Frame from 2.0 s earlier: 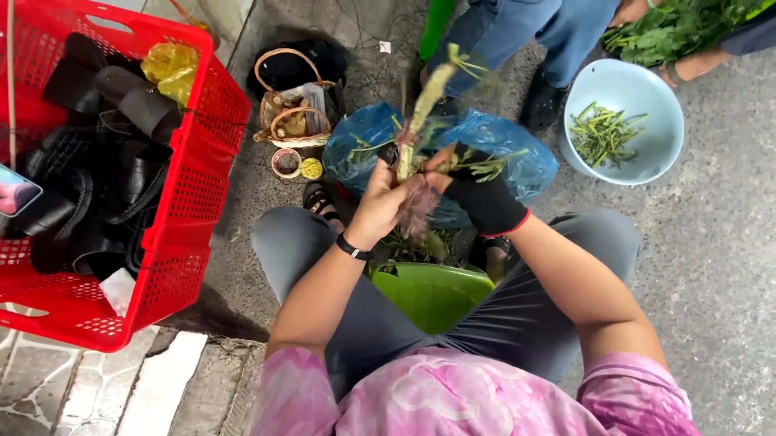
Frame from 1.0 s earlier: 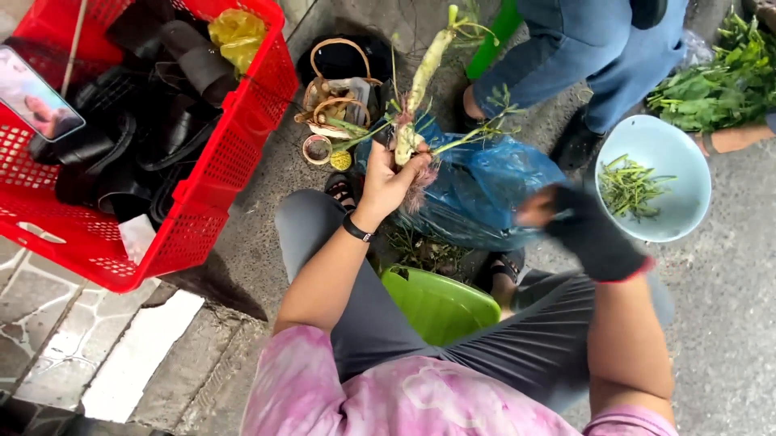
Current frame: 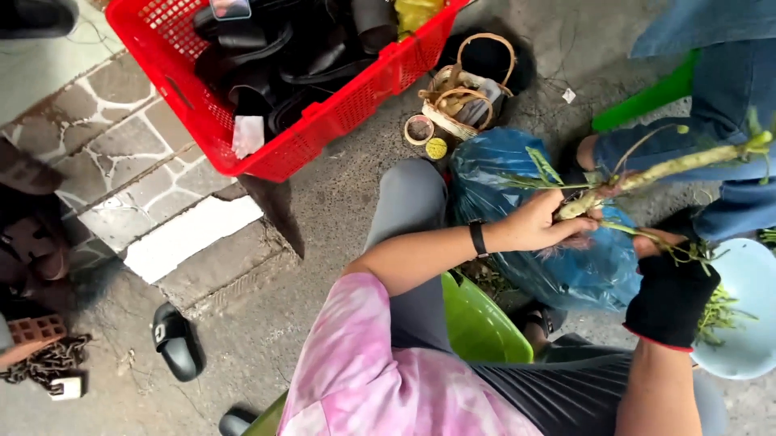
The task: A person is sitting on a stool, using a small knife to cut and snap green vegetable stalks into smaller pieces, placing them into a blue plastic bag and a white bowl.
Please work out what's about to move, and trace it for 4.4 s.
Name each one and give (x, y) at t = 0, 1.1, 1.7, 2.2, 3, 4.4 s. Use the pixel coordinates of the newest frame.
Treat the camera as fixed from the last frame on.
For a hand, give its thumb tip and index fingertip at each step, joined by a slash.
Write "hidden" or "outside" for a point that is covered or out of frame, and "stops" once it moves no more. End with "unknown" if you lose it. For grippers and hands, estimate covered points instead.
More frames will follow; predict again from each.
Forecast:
thick vegetable stalk with reddish roots: (630, 182) (608, 199) (624, 207) (613, 213) (612, 219) (611, 206)
left hand: (590, 225)/(569, 219) (570, 242)/(574, 210) (598, 259)/(603, 223) (567, 257)/(578, 225) (564, 262)/(581, 229) (561, 248)/(586, 207)
right hand: (637, 240)/(643, 238) (591, 250)/(603, 245) (601, 260)/(596, 253) (623, 274)/(625, 260) (629, 269)/(622, 267) (609, 290)/(610, 276)

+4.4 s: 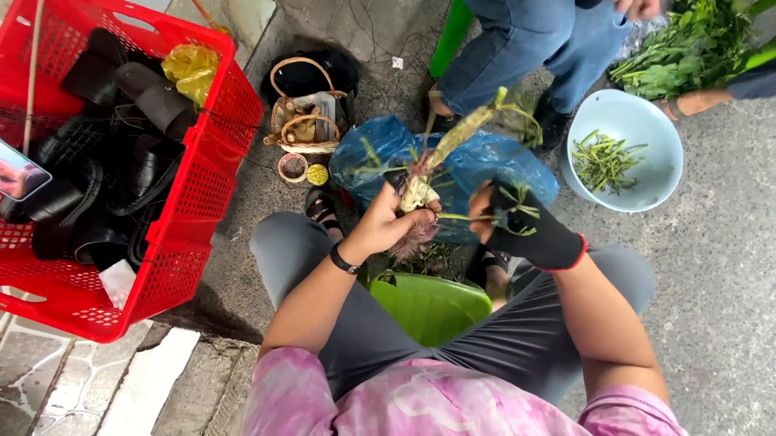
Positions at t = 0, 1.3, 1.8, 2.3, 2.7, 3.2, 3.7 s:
left hand: (428, 214)/(422, 170) (436, 212)/(421, 200) (438, 213)/(428, 192) (433, 211)/(433, 180) (439, 214)/(431, 190) (437, 220)/(419, 205) (427, 219)/(421, 181)
right hand: (470, 232)/(467, 218) (469, 216)/(459, 208) (476, 200)/(475, 209) (468, 211)/(471, 221) (472, 208)/(477, 216) (465, 217)/(469, 209) (460, 209)/(473, 206)

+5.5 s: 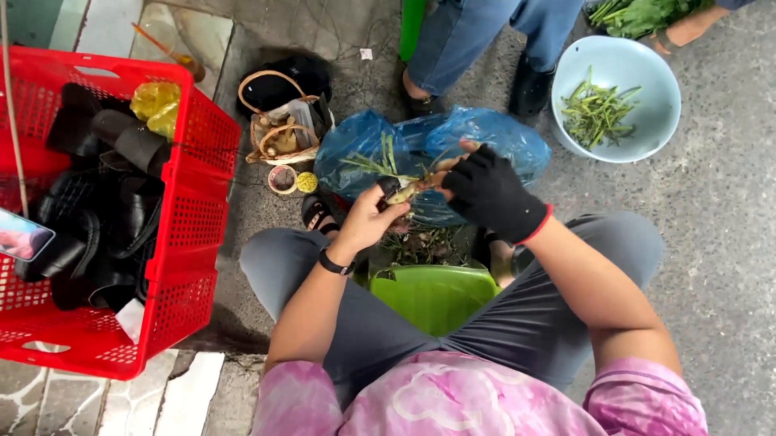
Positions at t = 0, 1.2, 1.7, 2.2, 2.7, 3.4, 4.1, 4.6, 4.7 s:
thick vegetable stalk with reddish roots: (418, 187) (401, 189) (395, 187) (403, 185) (369, 161) (419, 171) (380, 161) (410, 178) (412, 181)
left hand: (411, 205)/(405, 195) (384, 196)/(381, 189) (379, 193)/(374, 186) (393, 192)/(389, 182) (363, 175)/(353, 171) (413, 190)/(401, 191) (383, 169)/(368, 182) (411, 186)/(393, 193) (415, 190)/(399, 191)
right hand: (440, 188)/(441, 179) (460, 201)/(458, 187) (454, 192)/(452, 179) (449, 186)/(449, 178) (481, 170)/(479, 160) (440, 175)/(446, 171) (501, 130)/(496, 123) (621, 95)/(622, 83) (637, 88)/(678, 55)

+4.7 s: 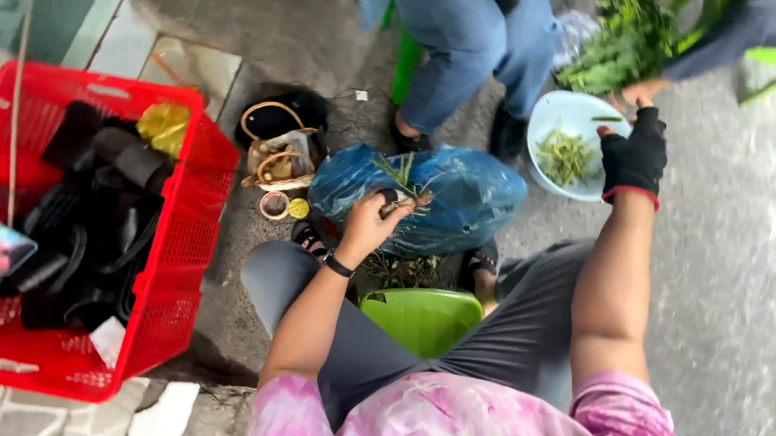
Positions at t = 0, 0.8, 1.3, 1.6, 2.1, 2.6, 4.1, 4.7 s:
thick vegetable stalk with reddish roots: (406, 200) (405, 191) (416, 220) (408, 211) (410, 210) (442, 213) (410, 234) (407, 232)
left hand: (409, 208)/(394, 210) (403, 202)/(401, 180) (419, 228)/(409, 194) (403, 208)/(395, 189) (410, 206)/(395, 197) (424, 214)/(419, 204) (413, 217)/(405, 204) (412, 215)/(406, 206)
right hand: (601, 128)/(632, 102) (466, 169)/(463, 165) (436, 207)/(437, 197) (446, 193)/(443, 189) (445, 192)/(446, 181) (427, 220)/(426, 209) (418, 220)/(416, 209) (416, 213)/(419, 203)

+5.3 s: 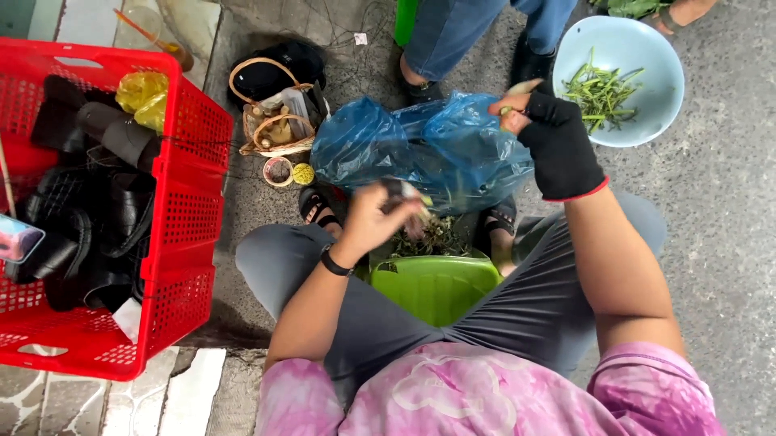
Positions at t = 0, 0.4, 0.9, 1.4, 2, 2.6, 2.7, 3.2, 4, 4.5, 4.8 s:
thick vegetable stalk with reddish roots: (418, 216) (425, 237) (425, 237) (425, 237) (425, 237) (425, 237) (425, 237) (425, 237) (425, 237) (425, 237) hidden
short green stalk piece: (506, 111) (484, 142) hidden hidden hidden hidden hidden hidden hidden hidden hidden
left hand: (417, 205)/(419, 199) (420, 236)/(409, 222) (410, 234)/(394, 224) (395, 207)/(377, 202) (363, 171)/(348, 151) (372, 180)/(356, 167) (374, 181)/(355, 176) (376, 180)/(363, 170) (368, 177)/(356, 161) (371, 166)/(356, 141) (385, 170)/(374, 147)
right hand: (501, 116)/(492, 111) (496, 138)/(482, 129) (706, 64)/(700, 63) (466, 155)/(465, 154) (499, 159)/(505, 141) (427, 213)/(420, 200) (432, 198)/(428, 190) (410, 193)/(413, 187) (477, 146)/(489, 139) (460, 142)/(470, 112) (468, 129)/(467, 116)

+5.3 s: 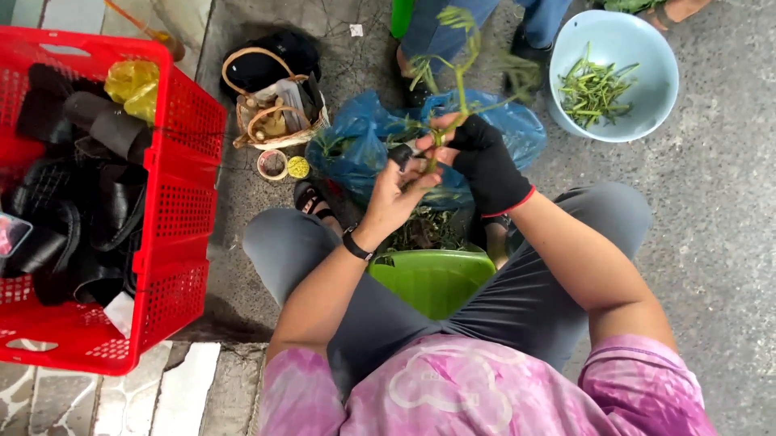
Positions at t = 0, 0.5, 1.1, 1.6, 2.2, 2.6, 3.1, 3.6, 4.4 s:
thin leafy green stalk: (446, 131) (452, 141) (432, 134) (405, 144) (418, 189) (423, 169) (396, 144) (420, 174) (447, 196)
left hand: (436, 174)/(425, 151) (434, 189)/(411, 196) (404, 172)/(402, 177) (391, 178)/(392, 181) (401, 191)/(415, 194) (399, 186)/(399, 172) (381, 167)/(377, 156) (416, 183)/(411, 178) (421, 218)/(409, 213)
right hand: (434, 153)/(438, 120) (453, 142)/(457, 143) (481, 113)/(488, 93) (503, 116)/(507, 99) (438, 169)/(428, 151) (466, 164)/(465, 162) (710, 43)/outside (438, 176)/(428, 169) (466, 182)/(457, 176)

